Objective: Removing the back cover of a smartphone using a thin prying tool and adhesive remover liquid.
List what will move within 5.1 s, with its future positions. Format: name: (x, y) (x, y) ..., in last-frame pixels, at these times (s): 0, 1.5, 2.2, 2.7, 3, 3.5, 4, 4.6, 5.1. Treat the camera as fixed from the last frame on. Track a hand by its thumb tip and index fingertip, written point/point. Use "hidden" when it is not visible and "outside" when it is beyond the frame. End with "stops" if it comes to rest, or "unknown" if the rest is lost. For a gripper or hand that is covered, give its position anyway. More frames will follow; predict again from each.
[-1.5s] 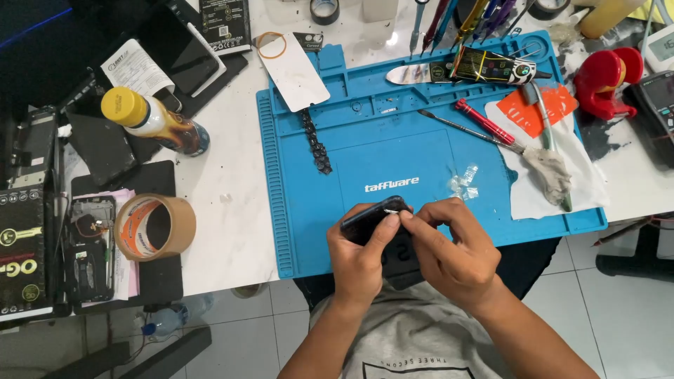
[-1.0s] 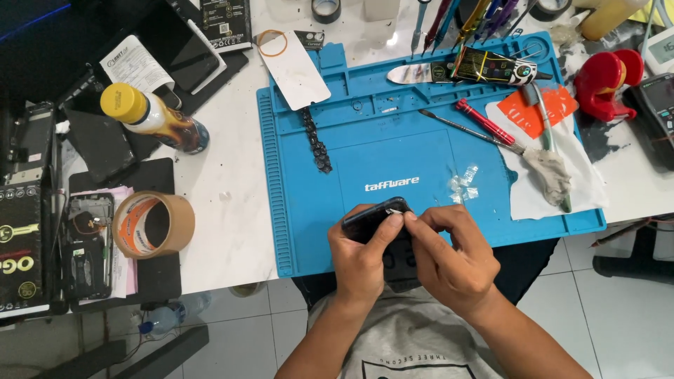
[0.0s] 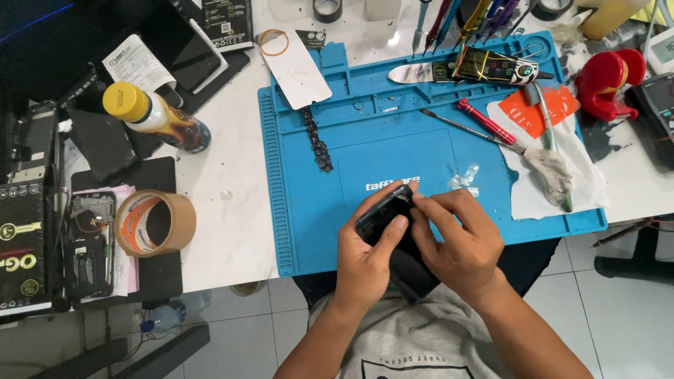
blue smartphone: (398, 234) (400, 244) (394, 254) (394, 257) (380, 269) (351, 262) (413, 246) (416, 264) (405, 265)
small metal scalpel blade: (409, 194) (421, 194) (421, 195) (431, 203) hidden hidden hidden (406, 221) (403, 225)
left hand: (406, 216)/(404, 181) (405, 222)/(407, 191) (396, 224)/(403, 210) (397, 229)/(391, 215) (375, 223)/(381, 211) (339, 198)/(372, 203) (386, 215)/(408, 186) (403, 229)/(406, 209) (399, 224)/(402, 214)
right hand: (426, 195)/(414, 200) (431, 187)/(433, 204) (419, 208)/(422, 204) (438, 202)/(439, 212) (469, 171)/(470, 180) (454, 183)/(459, 183) (465, 215)/(493, 205) (439, 241)/(418, 224) (428, 243)/(409, 225)

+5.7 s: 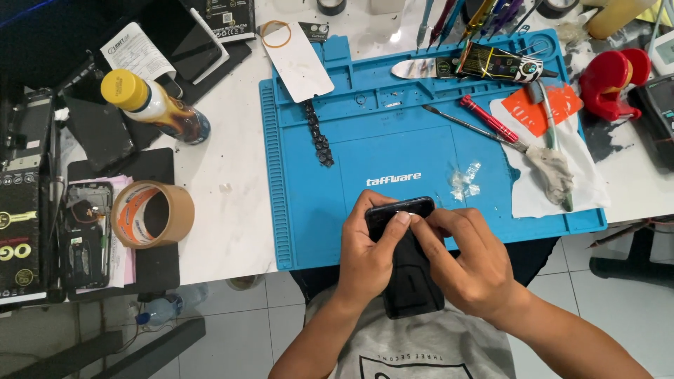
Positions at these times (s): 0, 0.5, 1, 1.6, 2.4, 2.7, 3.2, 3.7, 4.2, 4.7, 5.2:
blue smartphone: (405, 258) (419, 259) (428, 258) (418, 274) (405, 282) (409, 265) (378, 263) (414, 253) (408, 238) (395, 226) (393, 226)
small metal scalpel blade: (409, 215) (423, 213) (438, 211) (458, 180) (415, 211) (422, 204) (460, 191) (501, 177) (393, 237) (381, 232) (377, 238)
left hand: (404, 212)/(398, 216) (424, 212)/(409, 219) (438, 210)/(420, 212) (433, 227)/(401, 199) (416, 245)/(395, 200) (428, 253)/(404, 205) (370, 221)/(359, 199) (362, 207)/(407, 177) (344, 227)/(414, 178) (341, 234)/(399, 176) (340, 233)/(397, 179)
right hand: (437, 223)/(417, 215) (454, 228)/(434, 215) (458, 222)/(448, 215) (471, 195)/(463, 183) (418, 220)/(425, 229) (435, 208)/(444, 220) (470, 175)/(474, 177) (499, 191)/(488, 192) (403, 235)/(401, 239) (397, 239)/(387, 235) (393, 246)/(383, 244)

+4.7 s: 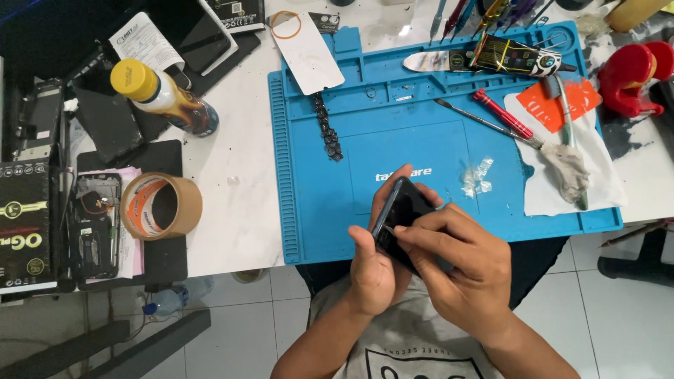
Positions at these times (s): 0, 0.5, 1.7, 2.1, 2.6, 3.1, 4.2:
blue smartphone: (405, 223) (403, 223) (401, 223) (403, 226) (405, 233) (420, 247) (419, 228)
small metal scalpel blade: (391, 228) (387, 235) (386, 235) (387, 235) (388, 235) (397, 236) (414, 230)
left hand: (351, 230)/(410, 172) (350, 229)/(408, 175) (354, 228)/(407, 179) (355, 225)/(410, 180) (357, 222)/(410, 179) (368, 214)/(424, 184) (361, 261)/(415, 173)
right hand: (407, 236)/(397, 232) (403, 243)/(393, 241) (403, 247)/(394, 241) (409, 245)/(395, 242) (416, 241)/(399, 242) (418, 239)/(404, 240) (424, 239)/(423, 230)

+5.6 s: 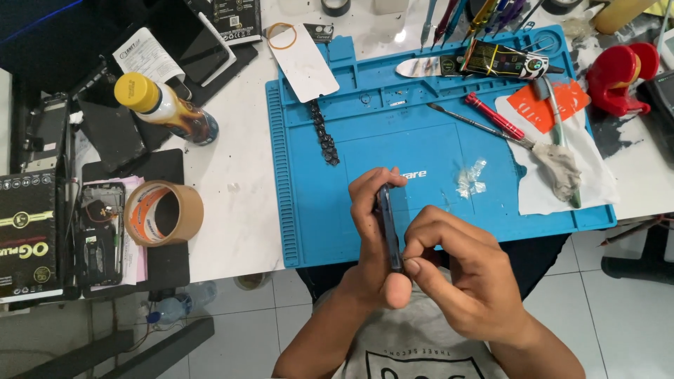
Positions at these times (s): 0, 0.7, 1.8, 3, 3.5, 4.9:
blue smartphone: (390, 232) (391, 234) (355, 185) (398, 204) (365, 188) (392, 222)
small metal scalpel blade: (402, 263) (415, 252) (475, 164) (438, 195) hidden (399, 194)
left hand: (390, 302)/(385, 177) (436, 262)/(382, 185) (391, 184)/(316, 133) (421, 210)/(369, 147) (399, 202)/(325, 137) (407, 198)/(397, 173)
right hand: (406, 257)/(413, 265) (426, 252)/(438, 257) (475, 167)/(484, 163) (445, 195)/(426, 192) (452, 195)/(451, 201) (419, 194)/(411, 202)

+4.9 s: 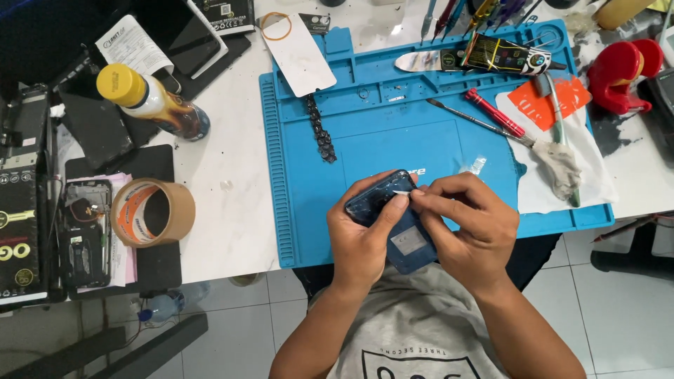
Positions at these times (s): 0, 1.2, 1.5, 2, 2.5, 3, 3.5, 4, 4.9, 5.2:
blue smartphone: (393, 221) (397, 222) (405, 224) (397, 225) (394, 212) (396, 210) (390, 219) (389, 211) (357, 197) (358, 195)
small metal scalpel blade: (402, 193) (421, 169) (419, 168) (470, 153) (508, 142) (501, 153) stops
left hand: (410, 196)/(399, 170) (407, 202)/(399, 167) (409, 206)/(402, 168) (361, 183)/(364, 162) (354, 172)/(360, 151) (358, 178)/(357, 156) (368, 213)/(358, 191) (344, 192)/(338, 166) (324, 165)/(318, 125) (324, 174)/(328, 129)
right hand: (421, 192)/(414, 201) (413, 186)/(415, 179) (426, 170)/(420, 178) (464, 174)/(461, 178) (516, 156)/(504, 151) (464, 232)/(464, 199) (446, 209)/(444, 215) (433, 240)/(446, 207) (395, 258)/(398, 258) (392, 255)/(397, 262)

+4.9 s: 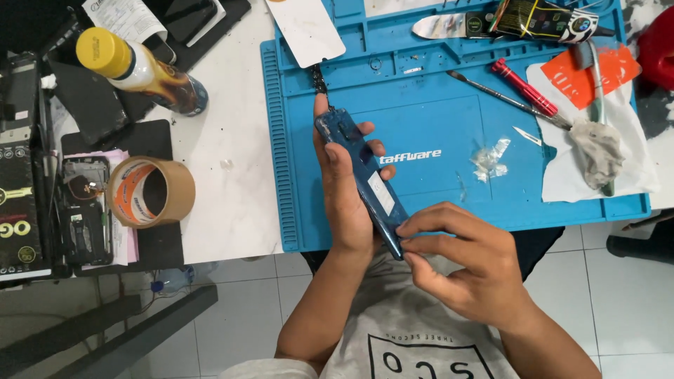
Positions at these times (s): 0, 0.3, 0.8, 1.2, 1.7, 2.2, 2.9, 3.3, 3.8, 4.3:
blue smartphone: (363, 183) (365, 181) (366, 178) (367, 179) (367, 182) (371, 182) (336, 181) (342, 182) (356, 179) (373, 187)
orange plastic card: (590, 71) (590, 71) (590, 71) (590, 71) (590, 71) (590, 71) (590, 71) (590, 71) (589, 76) outside
left hand: (327, 147)/(322, 101) (327, 157)/(332, 105) (330, 164)/(336, 111) (333, 160)/(327, 112) (359, 157)/(322, 120) (365, 156)/(320, 120) (309, 157)/(318, 123) (301, 152)/(343, 116) (309, 155)/(351, 122) (377, 185)/(375, 127)
right hand: (403, 251)/(406, 251) (400, 246)/(404, 253) (402, 246)/(404, 252) (412, 242)/(414, 248) (420, 243)/(421, 246) (435, 234)/(440, 254) (501, 156)/(508, 147) (578, 80)/(580, 55) (576, 77)/(616, 52) outside

